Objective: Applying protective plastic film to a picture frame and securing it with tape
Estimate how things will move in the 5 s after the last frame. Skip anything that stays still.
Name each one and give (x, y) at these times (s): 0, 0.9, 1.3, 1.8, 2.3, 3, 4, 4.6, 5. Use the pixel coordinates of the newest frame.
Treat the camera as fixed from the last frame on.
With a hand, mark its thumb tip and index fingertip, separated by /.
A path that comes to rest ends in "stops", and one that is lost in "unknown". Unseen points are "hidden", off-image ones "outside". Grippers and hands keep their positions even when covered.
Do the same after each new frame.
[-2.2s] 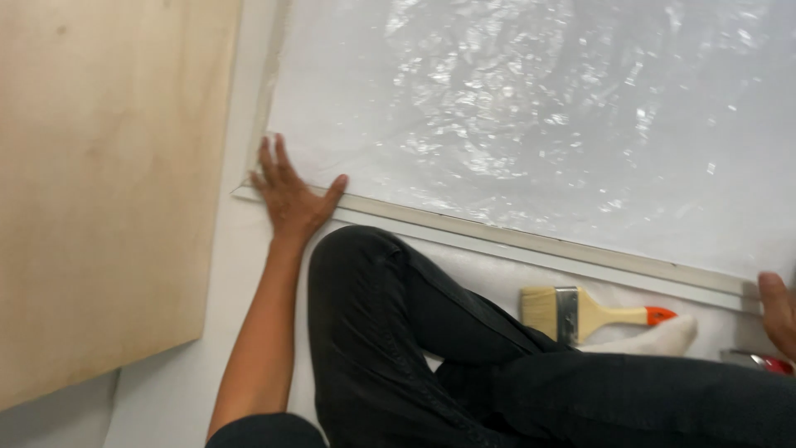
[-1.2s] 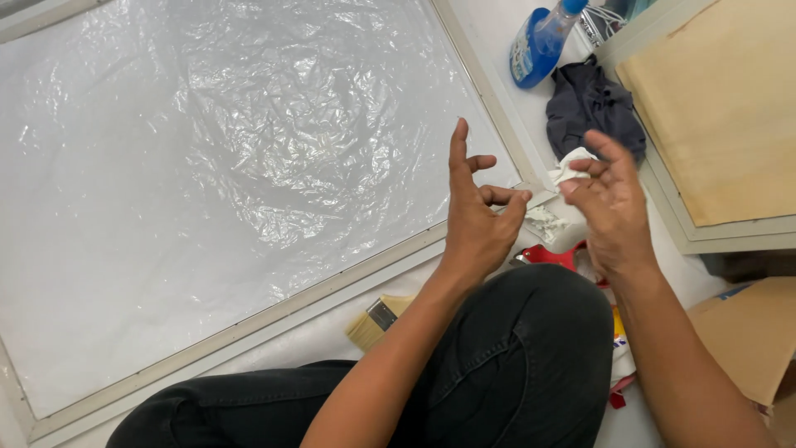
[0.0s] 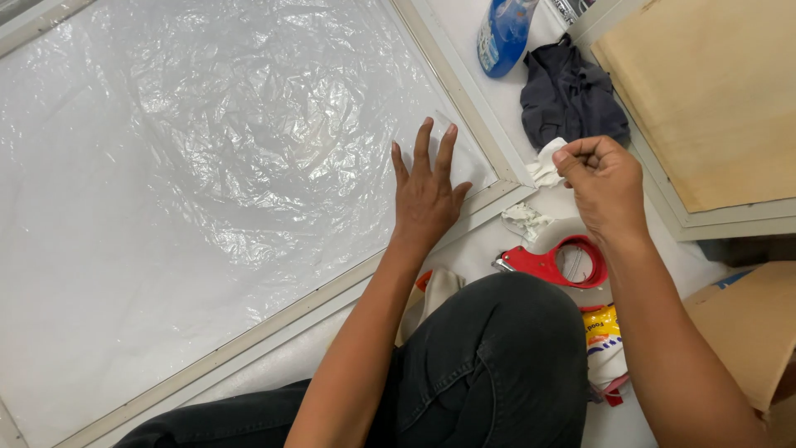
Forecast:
small piece of clear tape: (553, 157) (515, 172) (501, 177) (492, 176) (490, 176) (486, 179) (490, 179) stops
left hand: (468, 180)/(451, 125) (477, 180)/(444, 126) (480, 179)/(447, 126) (471, 175)/(443, 128) (473, 175)/(443, 128) (473, 174)/(441, 128) (478, 174)/(440, 129) (489, 176)/(441, 126) (487, 177)/(438, 126)
right hand: (557, 154)/(564, 154) (518, 169)/(526, 161) (508, 173)/(515, 166) (497, 176)/(505, 169) (494, 176)/(502, 171) (493, 178)/(508, 170) (504, 175)/(512, 169) (507, 175)/(526, 168) (505, 164)/(517, 170)

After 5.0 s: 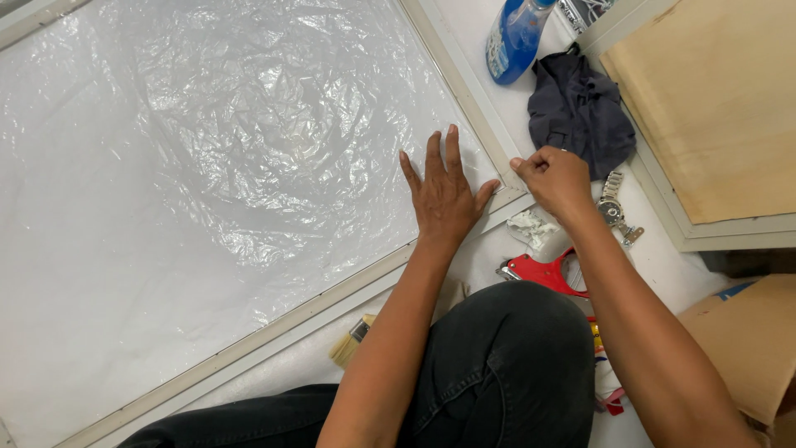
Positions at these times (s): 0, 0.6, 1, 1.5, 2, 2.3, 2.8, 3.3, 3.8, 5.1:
small piece of clear tape: hidden hidden hidden hidden (298, 238) (188, 343) outside outside outside outside
left hand: (498, 179)/(451, 126) (494, 174)/(445, 125) (496, 174)/(446, 127) (494, 175)/(452, 121) (306, 274)/(287, 233) (118, 375)/(47, 360) outside outside outside outside
right hand: (515, 165)/(527, 172) (510, 170)/(530, 174) (508, 170)/(529, 175) (510, 169)/(531, 172) (322, 261)/(312, 219) (183, 344)/(198, 334) outside (104, 433)/(86, 439) (104, 440)/outside (108, 426)/(78, 436)

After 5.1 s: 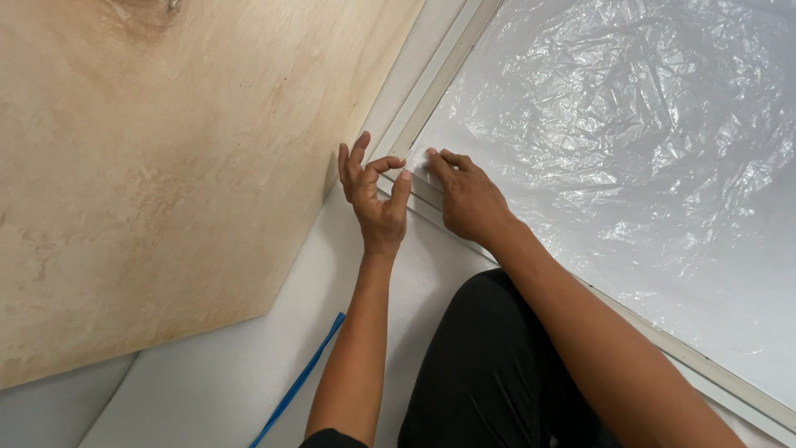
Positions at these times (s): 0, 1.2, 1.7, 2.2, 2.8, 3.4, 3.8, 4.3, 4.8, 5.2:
clear plastic film sheet: (634, 137) (634, 137) (634, 137) (634, 137) (634, 137) (634, 137) (634, 137) (634, 137) (634, 137) (620, 206)
left hand: (411, 170)/(405, 168) (404, 161)/(400, 167) (407, 163)/(402, 169) (419, 166)/(414, 171) (416, 169)/(413, 177) (416, 162)/(414, 167) (407, 165)/(405, 168) (403, 156)/(394, 162) (398, 159)/(392, 165) (399, 161)/(394, 167)
right hand: (460, 190)/(432, 160) (455, 198)/(423, 171) (462, 200)/(429, 172) (763, 371)/(723, 324) (733, 399)/(727, 358) (673, 366)/(680, 324) (657, 356)/(666, 311) (642, 320)/(657, 282) (577, 281)/(600, 237) (590, 282)/(613, 228)

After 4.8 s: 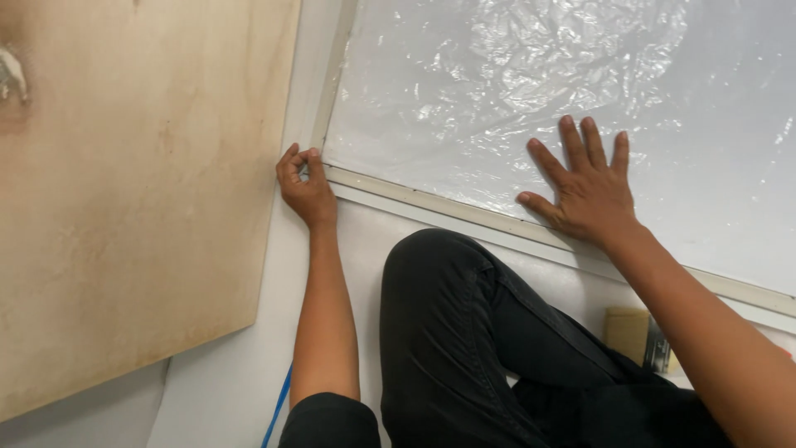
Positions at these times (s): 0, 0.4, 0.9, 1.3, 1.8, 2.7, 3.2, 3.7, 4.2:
clear plastic film sheet: (585, 112) (561, 107) (557, 106) (567, 106) (669, 90) (670, 75) (631, 57) (638, 85) (649, 81)
left hand: (316, 151)/(313, 158) (316, 152)/(316, 159) (316, 151)/(314, 157) (317, 148)/(292, 147) (410, 111)/(377, 85) (607, 142)/(559, 97) (611, 132)/(555, 98) (568, 107)/(501, 77) outside
right hand: (518, 199)/(531, 148) (526, 196)/(538, 135) (527, 197)/(538, 133) (530, 197)/(540, 133) (637, 173)/(677, 137) outside (450, 19)/outside outside outside

